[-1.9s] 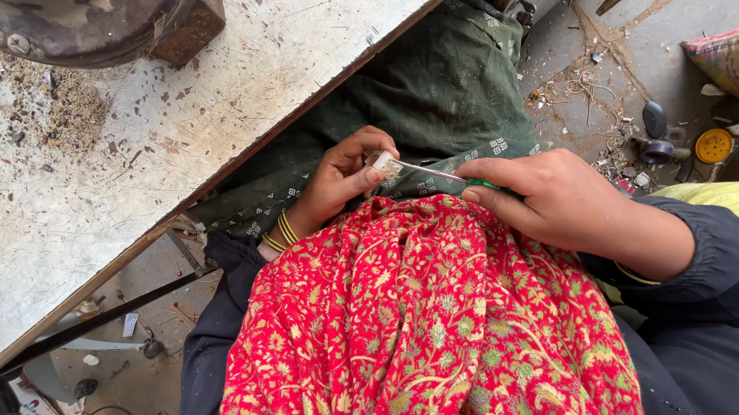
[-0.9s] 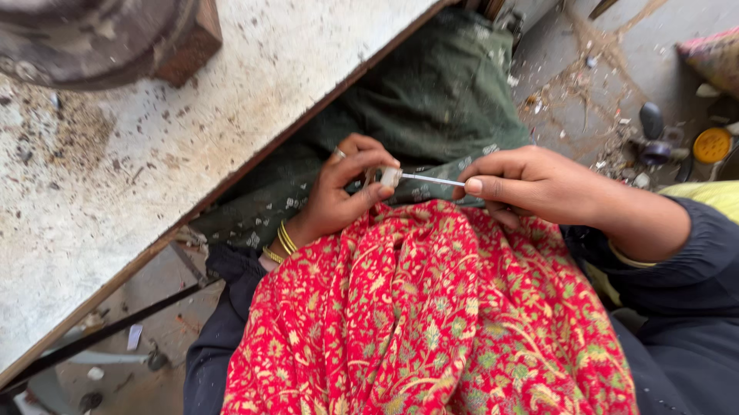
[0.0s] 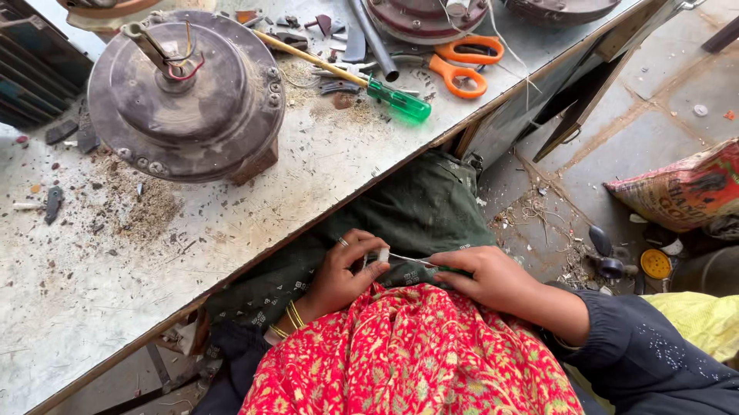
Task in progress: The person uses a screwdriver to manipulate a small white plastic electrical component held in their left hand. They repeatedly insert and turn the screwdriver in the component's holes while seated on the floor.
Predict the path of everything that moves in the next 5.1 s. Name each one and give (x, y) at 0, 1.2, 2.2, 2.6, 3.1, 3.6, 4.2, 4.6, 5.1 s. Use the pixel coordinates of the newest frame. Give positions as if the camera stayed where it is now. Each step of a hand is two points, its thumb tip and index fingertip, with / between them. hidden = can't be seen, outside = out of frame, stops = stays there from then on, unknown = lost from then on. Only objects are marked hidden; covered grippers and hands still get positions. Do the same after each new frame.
small white plastic terminal block: (381, 256) (376, 247) (373, 246) (372, 248) (372, 244) (369, 244) (383, 248) stops
small green-handled screwdriver with steel shaft: (432, 264) (424, 248) (425, 252) (424, 253) (425, 250) (423, 249) (438, 251) stops
left hand: (384, 265)/(381, 244) (382, 256)/(380, 242) (378, 253)/(379, 241) (377, 254)/(379, 242) (376, 253)/(377, 240) (376, 252)/(374, 236) (389, 255)/(389, 242) stops
right hand: (441, 277)/(434, 259) (450, 265)/(424, 246) (444, 269)/(425, 248) (440, 270)/(424, 252) (445, 265)/(424, 246) (432, 265)/(418, 240) (441, 264)/(438, 245) stops

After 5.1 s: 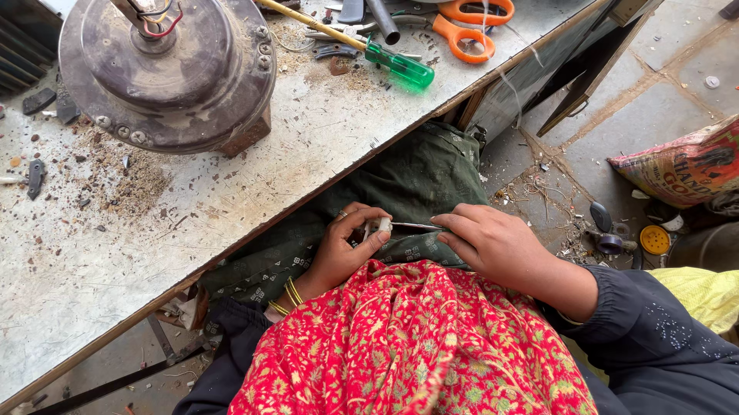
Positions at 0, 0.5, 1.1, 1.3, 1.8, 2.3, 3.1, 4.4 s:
small white plastic terminal block: (381, 226) (373, 219) (372, 223) (370, 227) (371, 236) (371, 229) (362, 214) (370, 229)
small green-handled screwdriver with steel shaft: (439, 228) (439, 221) (431, 220) (426, 227) (425, 233) (423, 230) (428, 219) (427, 233)
left hand: (387, 233)/(387, 218) (377, 225)/(378, 213) (358, 218)/(372, 212) (356, 215)/(374, 212) (359, 223)/(379, 223) (374, 247)/(382, 218) (372, 227)/(366, 206) (370, 244)/(374, 219)
right hand: (442, 241)/(437, 222) (447, 235)/(442, 218) (440, 237)/(437, 220) (437, 242)/(429, 225) (436, 248)/(423, 232) (440, 239)/(430, 228) (440, 237)/(433, 217) (441, 249)/(427, 229)

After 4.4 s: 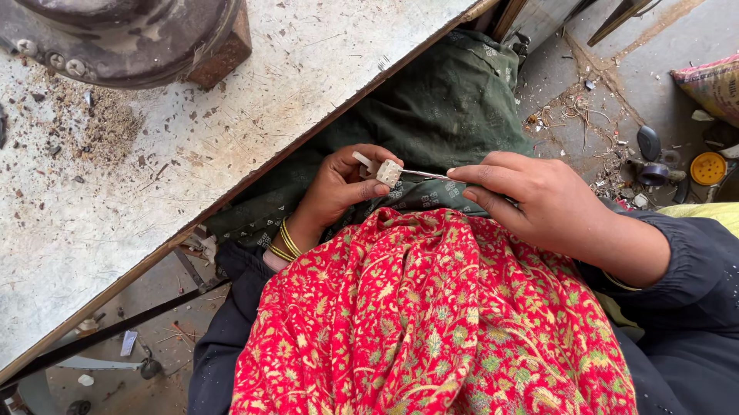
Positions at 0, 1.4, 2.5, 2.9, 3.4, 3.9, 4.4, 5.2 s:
small white plastic terminal block: (387, 172) (393, 171) (399, 174) (399, 180) (397, 184) (391, 177) (393, 178) (399, 180)
small green-handled screwdriver with steel shaft: (455, 179) (456, 180) (463, 189) (464, 185) (461, 188) (466, 186) (464, 182) (482, 195)
left hand: (387, 189)/(392, 160) (392, 187)/(396, 165) (400, 190)/(407, 159) (402, 196)/(403, 166) (400, 199)/(400, 164) (396, 192)/(396, 156) (401, 196)/(400, 163) (405, 195)/(407, 162)
right hand: (471, 198)/(455, 174) (479, 197)/(449, 177) (484, 211)/(458, 183) (495, 208)/(466, 183) (485, 206)/(460, 187) (478, 205)/(465, 181) (486, 193)/(460, 178) (500, 215)/(479, 186)

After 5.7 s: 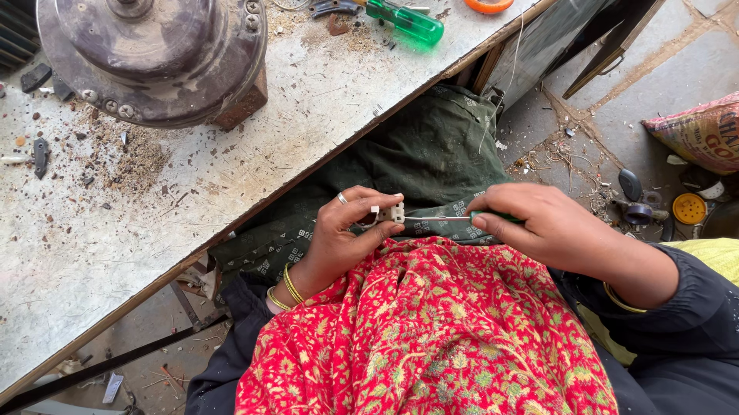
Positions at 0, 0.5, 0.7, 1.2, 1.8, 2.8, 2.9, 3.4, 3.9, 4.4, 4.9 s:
small white plastic terminal block: (394, 213) (393, 210) (391, 209) (386, 202) (386, 203) (378, 193) (380, 211) (386, 201) (390, 206) stops
small green-handled screwdriver with steel shaft: (466, 218) (465, 215) (464, 208) (460, 206) (459, 205) (447, 217) (439, 244) (447, 236) (447, 229) (449, 219) (450, 220)
left hand: (399, 225)/(401, 196) (397, 223)/(400, 195) (394, 222)/(399, 192) (392, 218)/(391, 187) (392, 219)/(390, 187) (376, 201)/(381, 180) (377, 212)/(385, 197) (385, 211)/(390, 189) (390, 217)/(389, 190) stops
right hand: (477, 225)/(473, 211) (474, 225)/(470, 207) (481, 222)/(469, 201) (477, 221)/(468, 201) (472, 218)/(464, 196) (455, 231)/(449, 214) (451, 253)/(437, 237) (457, 249)/(446, 230) (456, 244)/(445, 224) (461, 236)/(443, 209) (461, 237)/(444, 209)

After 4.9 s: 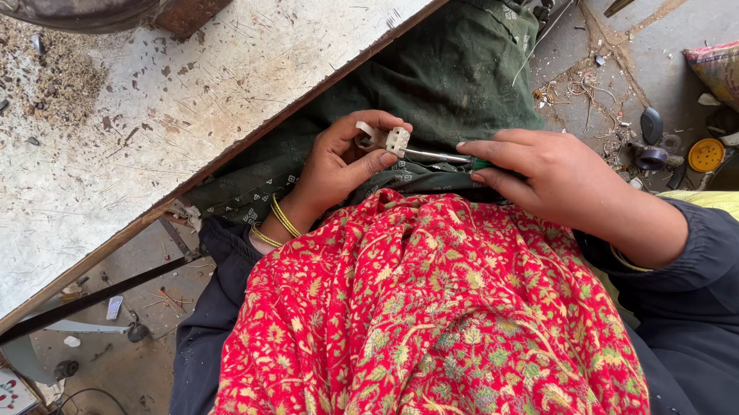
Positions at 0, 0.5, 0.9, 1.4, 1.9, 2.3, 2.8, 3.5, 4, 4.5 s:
small green-handled screwdriver with steel shaft: (469, 160) (480, 157) (483, 147) (473, 148) (490, 135) (479, 147) (478, 155) (479, 157) (478, 155) (478, 148)
left hand: (392, 158)/(395, 124) (398, 158)/(402, 130) (400, 152)/(405, 123) (393, 150)/(395, 122) (382, 142)/(396, 121) (387, 146)/(389, 115) (385, 152)/(392, 122) (392, 161)/(398, 132) (395, 161)/(399, 132) (395, 153)/(398, 123)
right hand: (480, 182)/(463, 147) (488, 171)/(481, 134) (487, 167)/(487, 128) (480, 168)/(479, 133) (499, 155)/(493, 131) (489, 165)/(485, 139) (489, 170)/(482, 144) (495, 171)/(476, 148) (487, 168)/(482, 143) (486, 163)/(481, 137)

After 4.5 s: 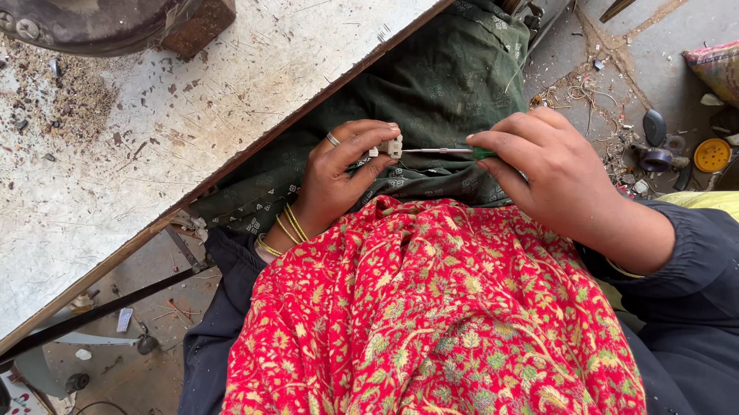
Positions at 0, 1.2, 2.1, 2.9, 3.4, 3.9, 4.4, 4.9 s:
small white plastic terminal block: (391, 145) (384, 127) (377, 138) (379, 138) (391, 145) (383, 136) stops
small green-handled screwdriver with steel shaft: (471, 151) (464, 142) (457, 148) (452, 145) (464, 144) (465, 153) stops
left hand: (391, 158)/(393, 128) (383, 145)/(385, 118) (377, 151)/(378, 124) (380, 150)/(380, 122) (389, 159)/(392, 132) (385, 153)/(385, 122) stops
right hand: (480, 166)/(474, 141) (479, 162)/(472, 138) (465, 165)/(462, 141) (467, 160)/(454, 140) (470, 157)/(466, 133) (477, 159)/(467, 148) (473, 166)/(463, 150) (469, 167)/(459, 150)

